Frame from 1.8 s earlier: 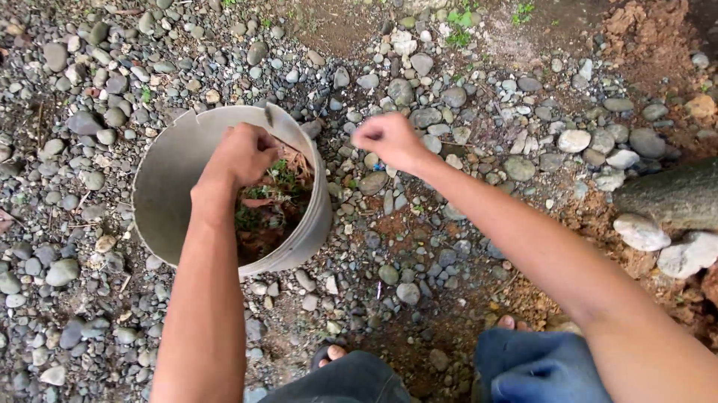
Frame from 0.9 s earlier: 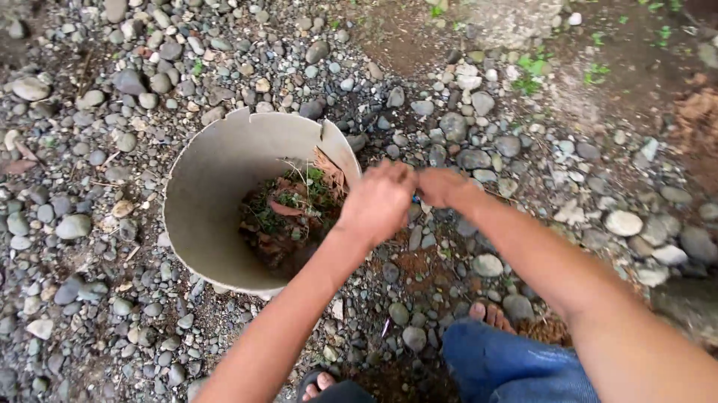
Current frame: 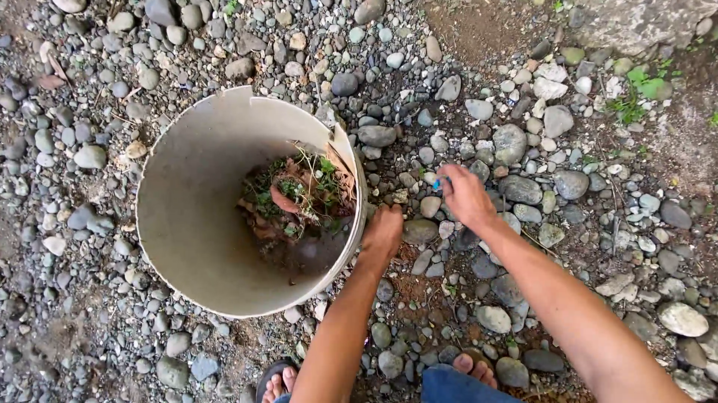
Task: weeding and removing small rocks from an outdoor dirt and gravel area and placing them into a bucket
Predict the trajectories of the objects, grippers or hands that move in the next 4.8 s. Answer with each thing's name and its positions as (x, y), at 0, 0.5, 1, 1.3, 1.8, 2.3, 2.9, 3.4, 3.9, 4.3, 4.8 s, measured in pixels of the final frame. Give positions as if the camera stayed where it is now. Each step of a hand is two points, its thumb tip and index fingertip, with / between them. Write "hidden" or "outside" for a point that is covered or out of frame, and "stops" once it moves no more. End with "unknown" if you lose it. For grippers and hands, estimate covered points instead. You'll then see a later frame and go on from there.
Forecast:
small blue plastic scrap: (436, 186) (423, 166) (363, 54) (302, 168) (325, 185) (325, 185) (325, 185) (325, 185) (325, 185) (325, 185) hidden
left hand: (381, 228)/(391, 214) (378, 268)/(385, 264) (345, 253)/(348, 253) (208, 210)/(210, 198) (448, 279)/(462, 270) (448, 291)/(452, 289) (470, 294)/(461, 267) (460, 227)/(461, 218) (296, 155)/(285, 130) (598, 44)/(588, 12) outside
right hand: (448, 185)/(438, 179) (424, 171)/(417, 167) (345, 89)/(350, 77) (298, 183)/(258, 169) (468, 253)/(463, 242) (490, 319)/(485, 294) (483, 303)/(479, 281) (457, 205)/(470, 203) (339, 211)/(326, 195) (528, 153)/(518, 146) (656, 168)/(645, 163)

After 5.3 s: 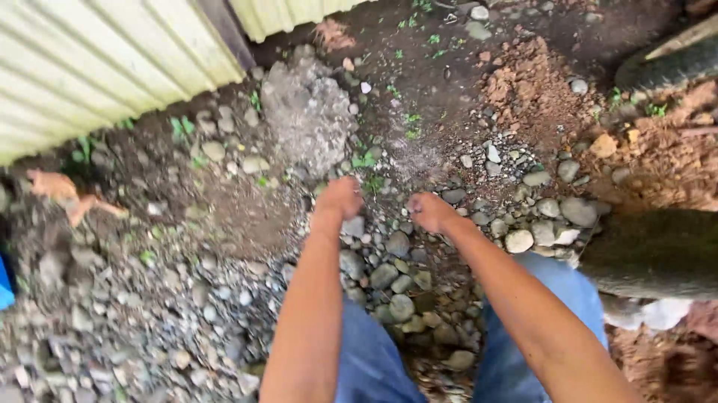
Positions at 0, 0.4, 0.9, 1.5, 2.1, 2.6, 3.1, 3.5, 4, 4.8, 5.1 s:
bunch of green weeds: (363, 162) (363, 162) (363, 162) (363, 162) (363, 162) (363, 162) (358, 147) (361, 161) (351, 166) (355, 160) (307, 192)
left hand: (355, 197)/(353, 194) (371, 197)/(376, 178) (399, 180)/(391, 173) (375, 165)/(374, 149) (370, 185)/(373, 179) (343, 134)/(343, 134) (366, 165)/(361, 153) (355, 172)/(356, 174) (353, 171)/(351, 172) (356, 176)/(353, 167) (318, 191)/(316, 191)
right hand: (407, 216)/(408, 208) (393, 204)/(391, 185) (430, 180)/(428, 174) (458, 108)/(454, 107) (378, 115)/(376, 116) (399, 87)/(396, 90) (433, 135)/(428, 135) (414, 138)/(411, 129) (432, 111)/(429, 111) (413, 120)/(412, 116) (413, 122)/(416, 116)

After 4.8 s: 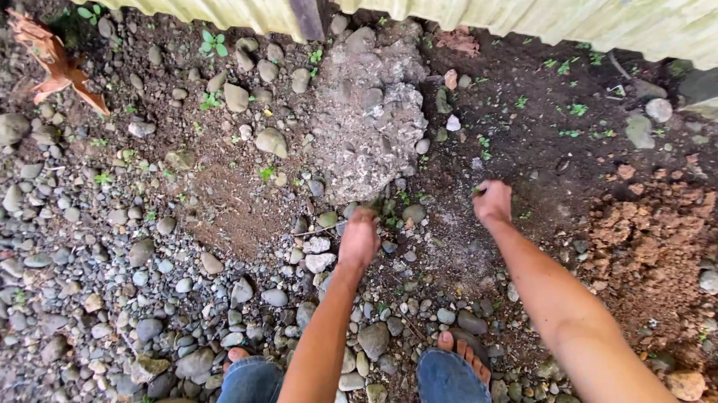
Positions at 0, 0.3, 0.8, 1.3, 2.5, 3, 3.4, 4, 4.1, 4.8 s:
bunch of green weeds: (379, 209) (301, 224) (330, 212) (319, 210) outside hidden hidden hidden hidden hidden
left hand: (369, 231)/(372, 217) (314, 232)/(312, 228) (340, 228)/(336, 217) (317, 207)/(322, 200) outside outside (191, 249)/(189, 249) (414, 261)/(413, 261) (415, 277)/(415, 282) (381, 250)/(375, 247)
right hand: (476, 194)/(477, 189) (473, 199)/(482, 195) (444, 177)/(438, 174) (309, 223)/(300, 206) outside outside (276, 198)/(263, 184) (495, 170)/(493, 164) (442, 176)/(442, 171) (447, 180)/(445, 177)

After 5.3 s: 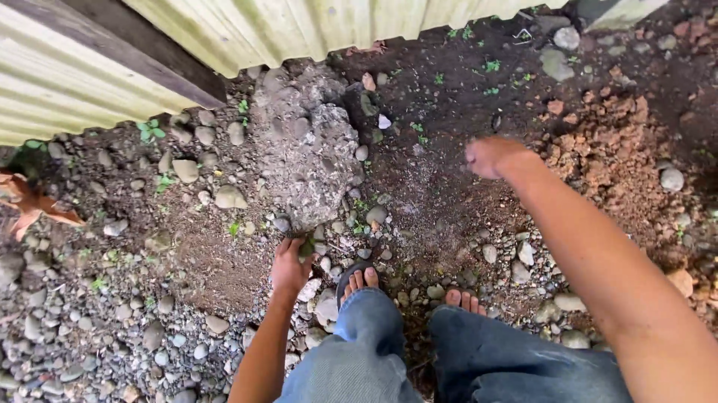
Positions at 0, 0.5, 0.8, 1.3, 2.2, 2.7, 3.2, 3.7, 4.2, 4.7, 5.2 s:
left hand: (311, 254)/(302, 241) (314, 247)/(312, 244) (308, 230)/(309, 232) (383, 125)/(397, 107) (422, 127)/(412, 127) (419, 138)/(416, 124) (418, 150)/(416, 132) (381, 129)/(379, 130) (394, 141)/(392, 138) (395, 146)/(395, 143) (385, 150)/(385, 147)
right hand: (475, 168)/(472, 161) (479, 159)/(477, 155) (519, 156)/(513, 150) (524, 128)/(521, 123) (522, 155)/(517, 153) (502, 111)/(501, 112) (484, 113)/(492, 102) (490, 97)/(489, 89) (494, 95)/(491, 90) (481, 99)/(483, 92) (485, 87)/(488, 75)

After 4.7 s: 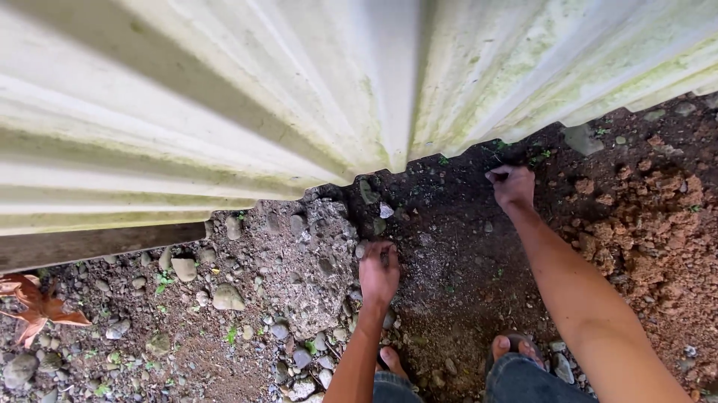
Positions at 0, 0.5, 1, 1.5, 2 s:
left hand: (390, 251)/(391, 244) (380, 254)/(380, 249) (382, 256)/(384, 252) (410, 234)/(416, 238) (486, 201)/(488, 209)
right hand: (489, 178)/(490, 169) (494, 156)/(497, 143) (494, 156)/(492, 160) (422, 262)/(420, 256) (534, 184)/(527, 180)

